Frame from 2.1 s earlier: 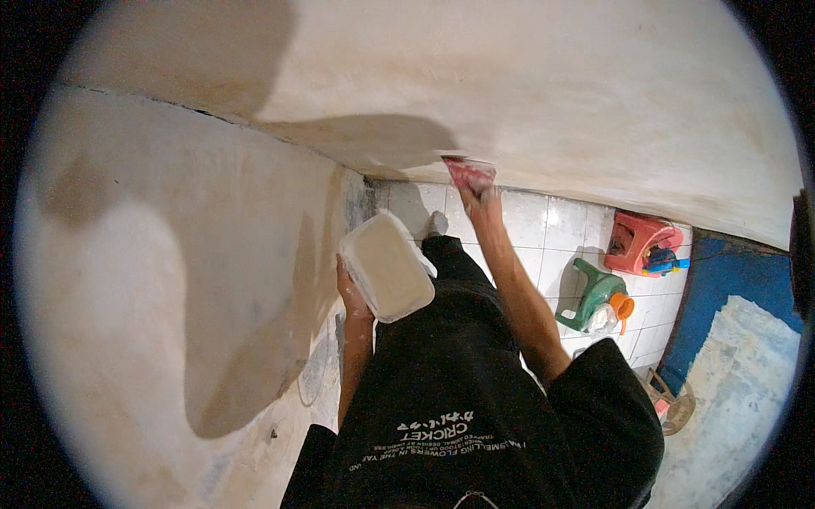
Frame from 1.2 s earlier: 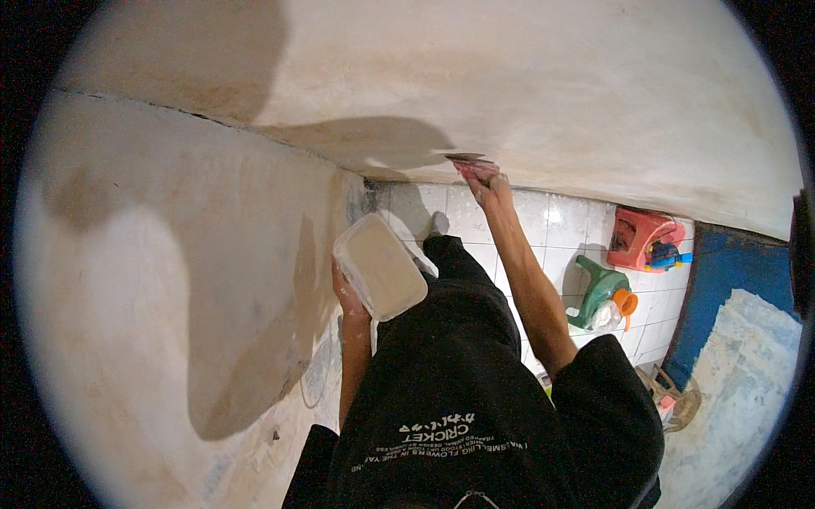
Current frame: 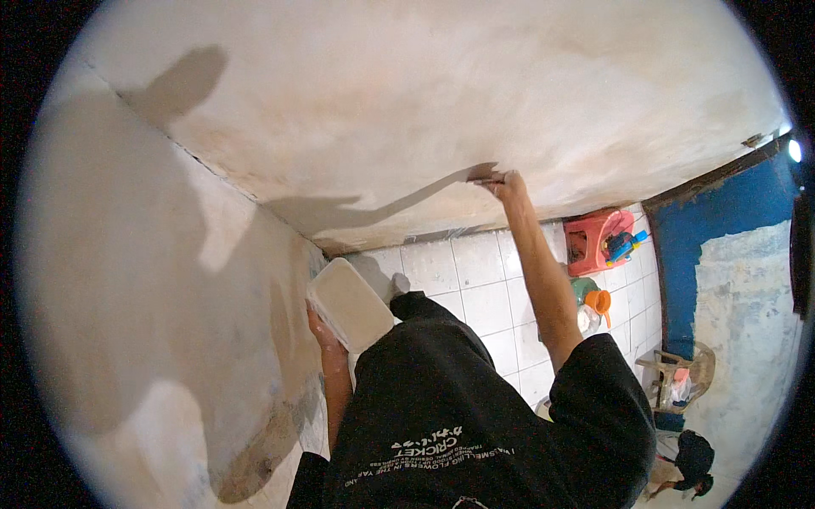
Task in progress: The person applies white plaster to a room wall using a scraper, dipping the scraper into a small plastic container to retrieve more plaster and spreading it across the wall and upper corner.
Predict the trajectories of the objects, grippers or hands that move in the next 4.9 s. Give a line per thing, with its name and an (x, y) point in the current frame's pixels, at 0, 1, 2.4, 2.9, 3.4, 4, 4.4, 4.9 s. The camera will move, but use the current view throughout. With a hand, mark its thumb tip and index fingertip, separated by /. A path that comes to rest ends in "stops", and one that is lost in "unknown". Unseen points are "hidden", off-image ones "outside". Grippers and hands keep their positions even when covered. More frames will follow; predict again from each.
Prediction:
red plaster scraper: (488, 178) (484, 84) (367, 159) outside (388, 182) (379, 209) (379, 184) (386, 189)
small plastic container of plaster: (350, 305) (347, 324) (347, 336) (341, 337) (341, 336) (341, 341) (346, 342) (353, 344)
left hand: (307, 304)/(322, 287) (308, 326)/(323, 308) (306, 349)/(320, 328) (304, 343)/(319, 320) (301, 341)/(316, 320) (302, 349)/(316, 330) unknown
right hand: (500, 166)/(483, 171) (464, 121)/(476, 96) (367, 154)/(356, 153) (508, 30)/(499, 6) (392, 174)/(381, 174) (386, 201)/(374, 196) (391, 176)/(379, 176) (391, 187)/(378, 186)

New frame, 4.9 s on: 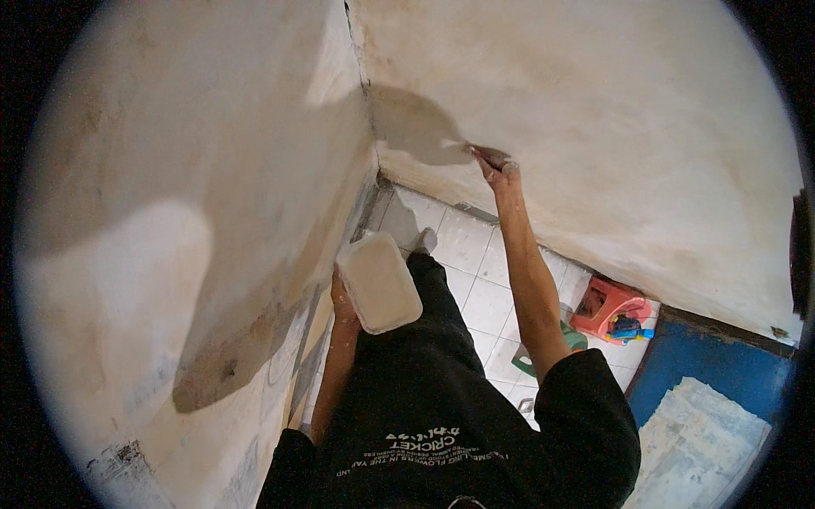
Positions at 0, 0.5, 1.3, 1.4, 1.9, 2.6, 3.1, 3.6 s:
red plaster scraper: (490, 155) (549, 162) (433, 247) (426, 250) (433, 254) (442, 247) (425, 207) (401, 61)
small plastic container of plaster: (378, 282) (402, 262) (412, 241) (414, 248) (425, 261) (403, 251) (386, 229) hidden
left hand: (337, 266)/(358, 254) (364, 236)/(397, 225) (363, 222)/(393, 202) (365, 224)/(401, 206) (379, 228)/(416, 224) (354, 230)/(387, 214) (338, 220)/(365, 201) unknown
right hand: (497, 156)/(484, 148) (559, 203)/(548, 179) (456, 256)/(455, 230) (450, 256)/(447, 231) (456, 247)/(449, 231) (463, 253)/(456, 241) (437, 229)/(425, 213) (417, 65)/(406, 55)

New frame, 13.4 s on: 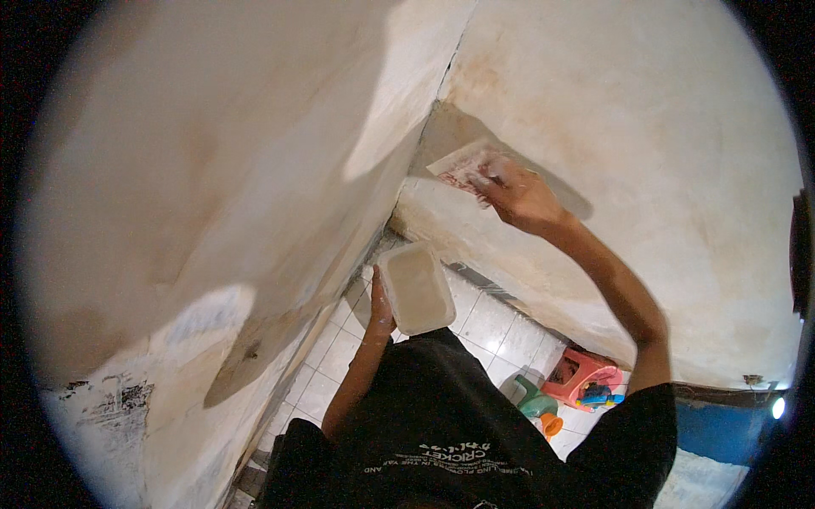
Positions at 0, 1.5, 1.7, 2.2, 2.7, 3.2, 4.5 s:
red plaster scraper: (465, 167) (493, 154) (554, 224) (495, 245) (666, 211) (516, 203) (552, 205)
small plastic container of plaster: (415, 288) (404, 310) (409, 308) (388, 314) (399, 314) hidden (380, 323)
left hand: (374, 268)/(399, 260) (367, 295)/(392, 282) (373, 290)/(399, 280) (352, 295)/(378, 287) (364, 291)/(389, 283) unknown
right hand: (492, 196)/(483, 177) (498, 186)/(491, 171) (541, 257)/(541, 241) (509, 244)/(506, 235) (655, 233)/(654, 214) (517, 203)/(512, 196) (548, 222)/(546, 212)

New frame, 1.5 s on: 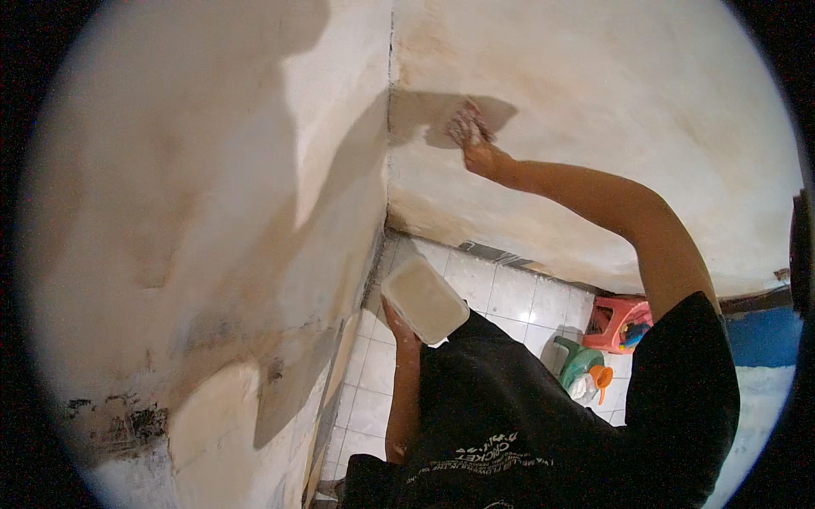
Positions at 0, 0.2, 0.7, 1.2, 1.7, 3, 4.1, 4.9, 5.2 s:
red plaster scraper: (466, 123) (546, 175) (495, 211) (648, 123) (503, 165) (537, 153) (454, 86) (402, 174) (421, 109)
small plastic container of plaster: (424, 299) (428, 296) (409, 308) (421, 305) hidden (404, 319) (390, 328) (400, 327) (399, 327)
right hand: (480, 153)/(469, 140) (543, 211)/(539, 195) (508, 206)/(503, 198) (644, 147)/(638, 130) (504, 165)/(497, 160) (538, 170)/(533, 161) (477, 80)/(463, 84) (410, 167)/(398, 164) (432, 108)/(424, 100)

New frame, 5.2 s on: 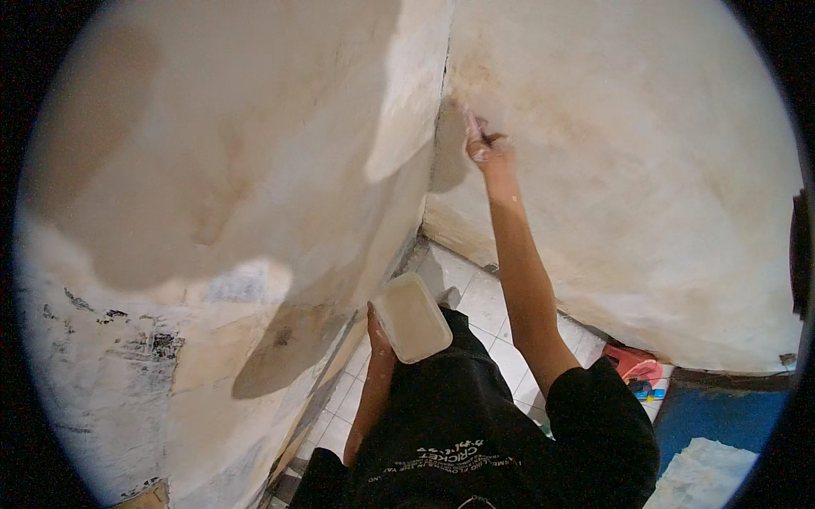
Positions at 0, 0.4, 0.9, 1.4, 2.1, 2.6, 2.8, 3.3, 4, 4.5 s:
red plaster scraper: (472, 123) (470, 193) (455, 199) (450, 178) (494, 119) (489, 199) (500, 137) (498, 171) (490, 154) (492, 159)
small plastic container of plaster: (410, 317) (415, 311) (408, 317) (418, 311) (421, 308) (423, 305) (424, 301) (422, 306) (427, 303) (425, 300)
right hand: (482, 125)/(477, 116) (474, 187)/(462, 180) (444, 195)/(441, 191) (455, 174)/(453, 166) (512, 148)/(508, 140) (500, 195)/(494, 186) (520, 144)/(510, 135) (508, 159)/(498, 153) (500, 149)/(492, 140) (496, 149)/(489, 140)

